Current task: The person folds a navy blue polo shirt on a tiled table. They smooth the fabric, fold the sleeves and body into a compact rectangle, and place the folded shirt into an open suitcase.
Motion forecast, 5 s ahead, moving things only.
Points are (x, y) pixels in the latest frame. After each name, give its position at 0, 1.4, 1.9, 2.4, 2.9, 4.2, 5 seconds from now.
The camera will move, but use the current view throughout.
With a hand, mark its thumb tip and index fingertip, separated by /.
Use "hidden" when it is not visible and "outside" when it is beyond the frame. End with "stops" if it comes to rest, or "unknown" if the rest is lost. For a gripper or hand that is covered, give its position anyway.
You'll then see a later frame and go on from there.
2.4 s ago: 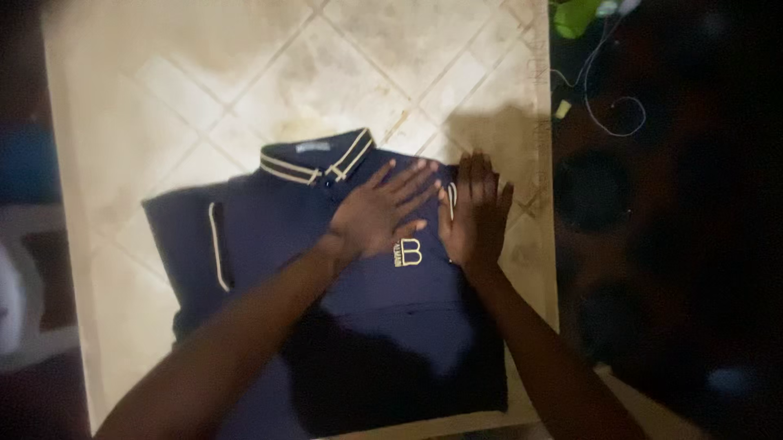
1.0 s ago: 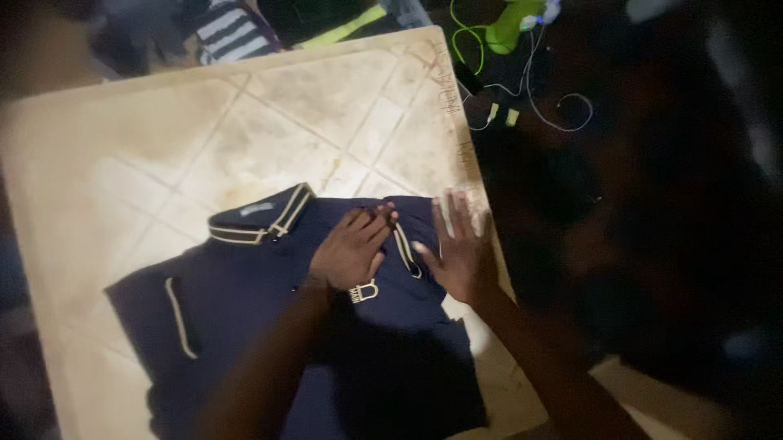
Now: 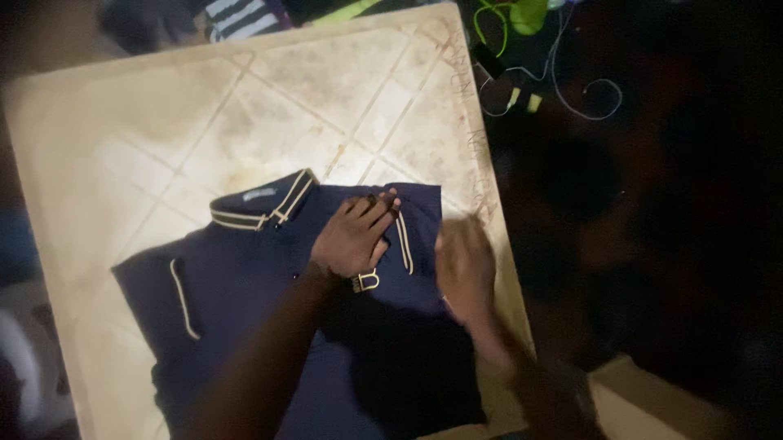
left hand: (383, 246)/(392, 203) (377, 248)/(396, 200) (378, 248)/(401, 209) (380, 249)/(401, 210) (381, 248)/(401, 210) (384, 220)/(381, 172) (374, 247)/(350, 207)
right hand: (437, 241)/(438, 230) (416, 281)/(425, 263) (431, 285)/(423, 270) (437, 279)/(447, 269) (431, 280)/(426, 270) (402, 223)/(426, 185) (402, 225)/(426, 184)

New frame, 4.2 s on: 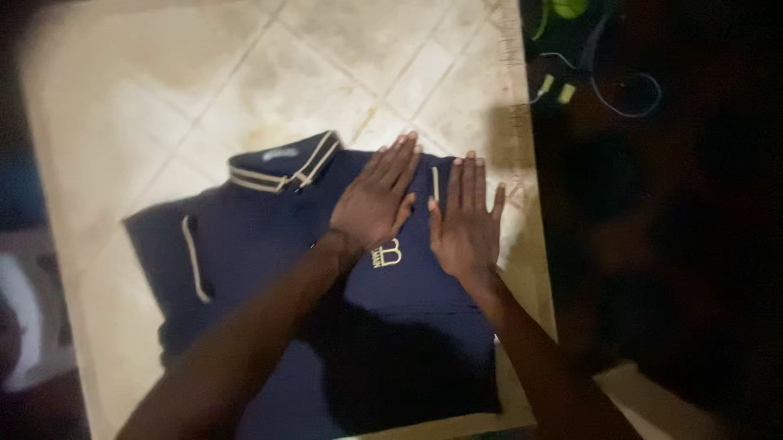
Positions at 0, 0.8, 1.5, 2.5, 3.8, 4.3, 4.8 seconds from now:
left hand: (415, 196)/(416, 146) (402, 222)/(379, 180) (347, 254)/(302, 226) (286, 250)/(255, 216) (293, 294)/(276, 265) (299, 291)/(280, 263) (294, 280)/(273, 247)

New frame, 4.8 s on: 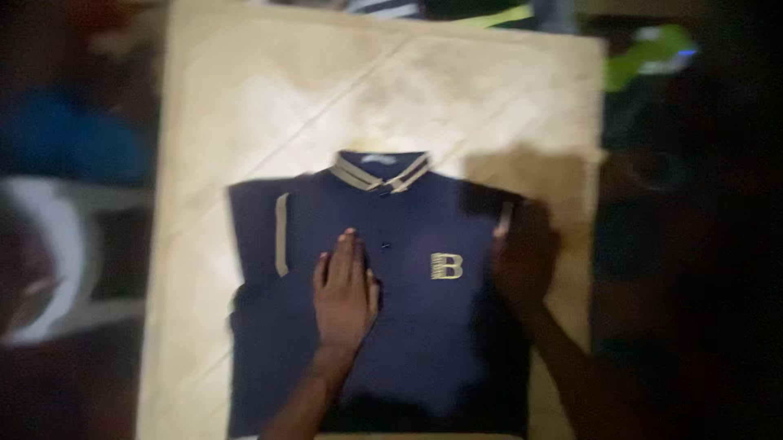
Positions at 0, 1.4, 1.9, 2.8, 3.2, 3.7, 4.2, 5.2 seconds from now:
left hand: (368, 272)/(354, 239) (473, 225)/(470, 184) (472, 228)/(463, 183) (479, 209)/(472, 164) (486, 237)/(488, 196) (398, 289)/(388, 247) (334, 288)/(321, 249) (327, 293)/(313, 255)
right hand: (501, 234)/(531, 202) (502, 237)/(535, 205) (503, 238)/(539, 208) (497, 231)/(532, 199) (496, 232)/(530, 200) (496, 228)/(524, 199) (489, 228)/(518, 196) (307, 232)/(301, 193)

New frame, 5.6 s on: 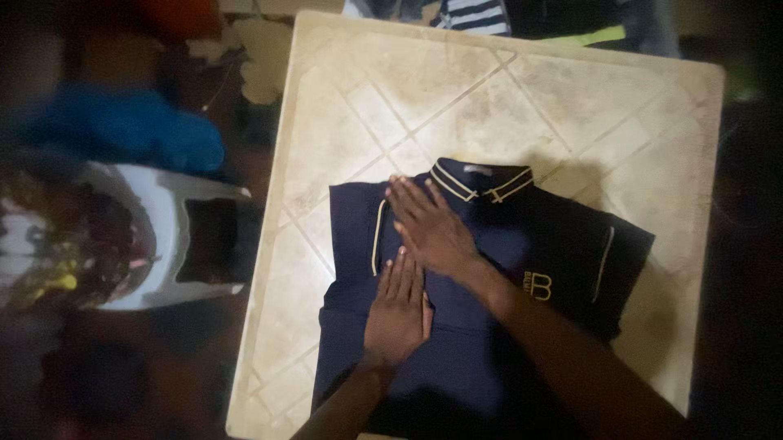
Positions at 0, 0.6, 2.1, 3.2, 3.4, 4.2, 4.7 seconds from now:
left hand: (424, 294)/(414, 257) (422, 296)/(413, 255) (426, 297)/(424, 257) (474, 369)/(487, 323) (477, 364)/(496, 319) (474, 358)/(493, 322) (473, 353)/(483, 318)
right hand: (395, 226)/(389, 188) (394, 215)/(391, 174) (573, 435)/(608, 405) (618, 423)/(627, 428) (629, 418)/(634, 427) (627, 416)/(630, 422) (654, 370)/(653, 365)

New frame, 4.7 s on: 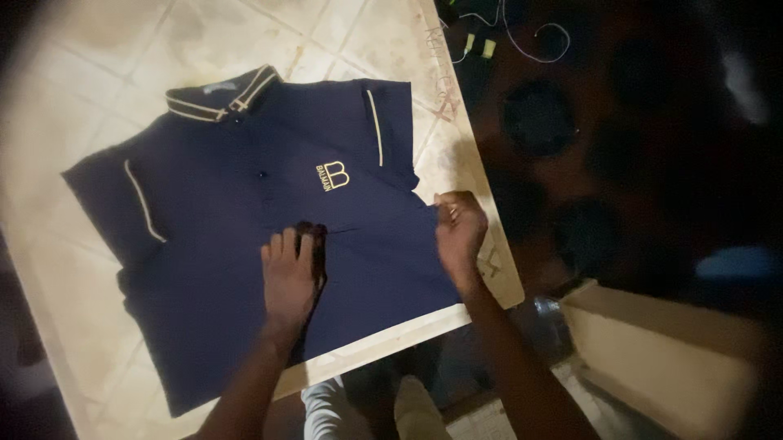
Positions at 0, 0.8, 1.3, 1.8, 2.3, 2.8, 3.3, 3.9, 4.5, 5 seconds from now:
left hand: (319, 270)/(308, 235) (329, 255)/(311, 239) (329, 260)/(309, 239) (326, 258)/(306, 245) stops
right hand: (440, 200)/(439, 196) (444, 194)/(445, 195) (439, 195)/(450, 205) (447, 194)/(446, 198) (447, 189)/(444, 189) (453, 192)/(455, 194) (453, 195)/(451, 176) (449, 201)/(457, 209) (385, 237)/(386, 235) (409, 266)/(418, 222)

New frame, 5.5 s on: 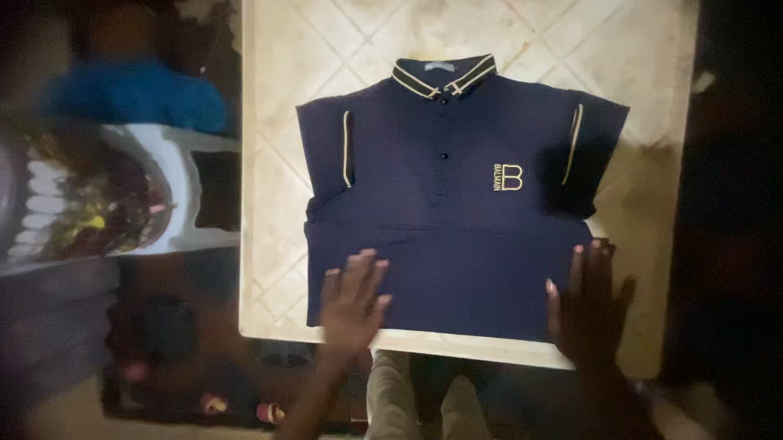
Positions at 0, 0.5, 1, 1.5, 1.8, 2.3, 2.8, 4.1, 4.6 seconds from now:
navy blue polo shirt: (450, 208) (455, 207) (454, 227) (455, 242) (453, 236) (444, 198) (447, 207) (449, 211) (459, 197)
left hand: (383, 294)/(378, 260) (329, 309)/(308, 302) (328, 319)/(322, 322) (317, 349)/(321, 337) (324, 342)/(319, 319) (333, 318)/(337, 316) (331, 307)/(326, 304) (377, 200)/(338, 195) (375, 196)/(341, 194)
right hand: (549, 286)/(581, 249) (576, 302)/(626, 286) (580, 327)/(590, 321) (610, 314)/(596, 308) (626, 283)/(604, 280) (598, 288)/(588, 282) (597, 287)/(585, 282) (571, 253)/(568, 245) (580, 264)/(580, 255)

